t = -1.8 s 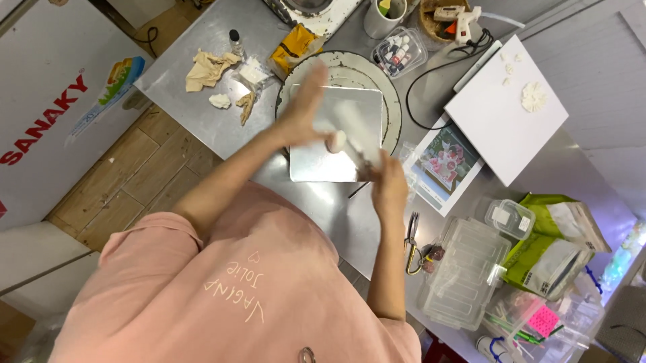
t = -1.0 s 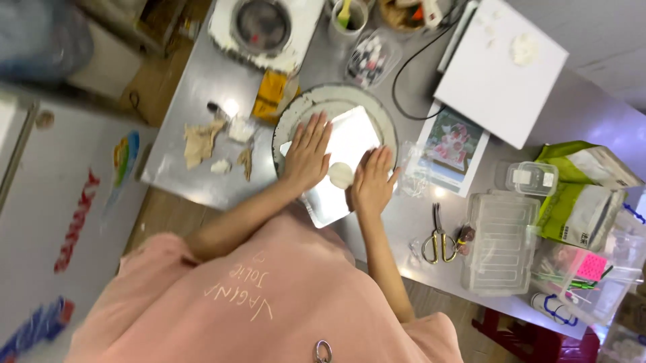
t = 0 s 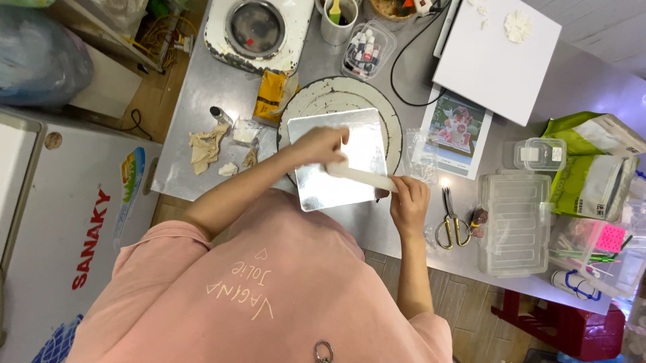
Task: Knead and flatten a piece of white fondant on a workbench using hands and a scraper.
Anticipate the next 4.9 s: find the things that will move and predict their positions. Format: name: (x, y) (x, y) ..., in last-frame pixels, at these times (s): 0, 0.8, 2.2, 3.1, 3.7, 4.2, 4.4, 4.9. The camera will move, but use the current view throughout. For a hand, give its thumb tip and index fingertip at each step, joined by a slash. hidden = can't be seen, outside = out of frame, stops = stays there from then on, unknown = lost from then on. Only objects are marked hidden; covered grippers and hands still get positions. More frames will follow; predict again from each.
white fondant piece: (336, 165) (341, 145) (342, 135) (335, 148) (336, 152) (343, 148) (342, 152) (344, 145)
translucent white rolling pin: (363, 177) (347, 138) (345, 131) (345, 189) (343, 146) (345, 164) (344, 167) (345, 160)
left hand: (341, 164)/(341, 151) (336, 107)/(346, 82) (336, 122)/(336, 88) (341, 141)/(343, 131) (324, 119)/(319, 107) (335, 155)/(330, 122) (336, 163)/(329, 130) (338, 159)/(327, 124)
right hand: (396, 190)/(393, 178) (363, 127)/(379, 104) (361, 123)/(378, 100) (369, 202)/(372, 192) (371, 166)/(372, 148) (358, 172)/(377, 154) stops

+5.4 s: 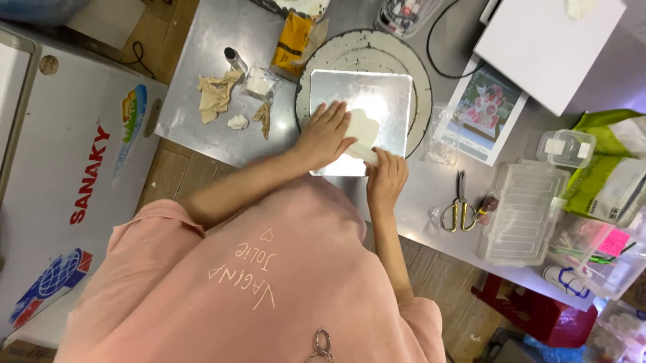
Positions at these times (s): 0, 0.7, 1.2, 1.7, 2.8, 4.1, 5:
white fondant piece: (361, 131) (347, 126) (350, 119) (353, 107) (364, 102) (352, 124) (363, 119)
translucent white rolling pin: (357, 150) (364, 167) (376, 167) (364, 103) (362, 115) (330, 161) (369, 128)
square silver cake board: (359, 124) (359, 124) (359, 124) (349, 98) (363, 93) (356, 110) (356, 110)
chipped round cake turntable: (363, 97) (363, 97) (363, 97) (355, 71) (366, 70) (365, 93) (365, 93)
left hand: (354, 141)/(351, 109) (363, 125)/(375, 100) (360, 110)/(362, 103) (361, 71)/(354, 44) (349, 111)/(349, 70) (368, 114)/(384, 99) (362, 98)/(358, 69)
right hand: (372, 162)/(381, 147) (389, 188)/(400, 184) (396, 188)/(409, 185) (379, 118)/(387, 98) (383, 115)/(406, 93) (360, 178)/(364, 170) (384, 146)/(397, 133)

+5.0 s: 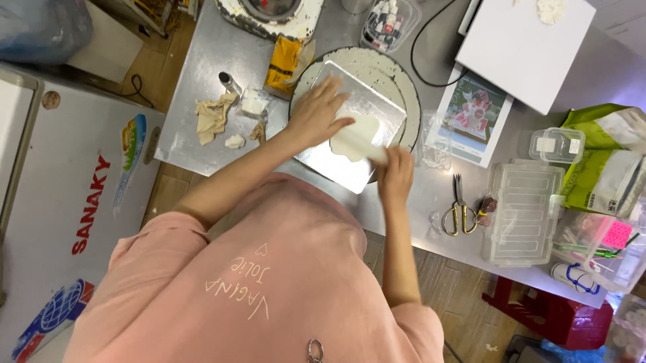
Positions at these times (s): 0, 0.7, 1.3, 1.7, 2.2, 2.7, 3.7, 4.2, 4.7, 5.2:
white fondant piece: (354, 136) (354, 137) (352, 143) (355, 146) (346, 147) (350, 148) (344, 133) (346, 134) (351, 136) (349, 142)
translucent white rolling pin: (360, 144) (365, 123) (348, 165) (343, 177) (315, 212) (322, 190) (352, 129) (345, 159) (358, 178) (414, 200)
left hand: (352, 117)/(346, 90) (347, 94)/(347, 60) (327, 183)/(323, 147) (356, 134)/(355, 119) (368, 134)/(376, 115) (362, 140)/(364, 132) (336, 111)/(344, 73) (318, 166)/(324, 129) (344, 130)/(351, 103) (353, 134)/(357, 120)
right hand: (376, 160)/(388, 148) (391, 103)/(404, 81) (367, 187)/(387, 166) (365, 193)/(370, 184) (346, 219)/(353, 210) (344, 200)/(350, 192) (376, 110)/(392, 89) (361, 171)/(381, 152) (378, 206)/(388, 198) (401, 233)/(411, 233)

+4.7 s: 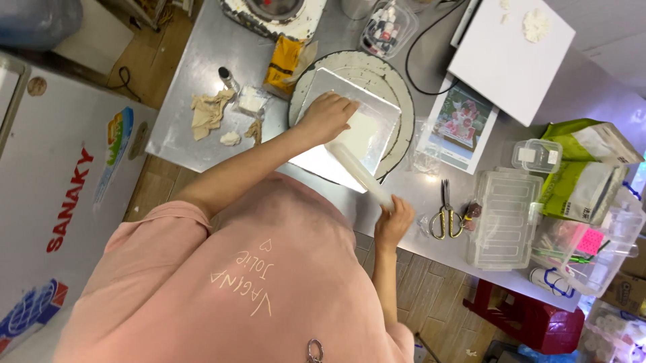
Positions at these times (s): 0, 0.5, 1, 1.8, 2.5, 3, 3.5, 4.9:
white fondant piece: (356, 134) (354, 140) (362, 141) (349, 129) (360, 127) (355, 124) (357, 122) (329, 147)
translucent white rolling pin: (361, 175) (413, 200) (404, 199) (413, 214) (365, 137) (357, 112) (350, 145) (418, 187)
square silver cake board: (341, 130) (341, 130) (341, 130) (341, 130) (341, 130) (344, 133) (351, 125) (339, 145)
chipped round cake turntable: (351, 114) (351, 114) (351, 114) (351, 114) (351, 114) (361, 111) (362, 108) (338, 134)
left hand: (349, 128)/(357, 101) (358, 132)/(363, 118) (360, 138)/(366, 129) (368, 159)/(376, 117) (344, 99)/(342, 69) (355, 89)/(341, 54) (346, 142)/(336, 104) (326, 212)/(343, 195)
right hand: (380, 204)/(391, 196) (400, 232)/(410, 232) (396, 228)/(404, 227) (396, 234)/(398, 234) (398, 157)/(399, 141) (376, 100)/(388, 75) (356, 153)/(378, 128) (393, 161)/(399, 156)

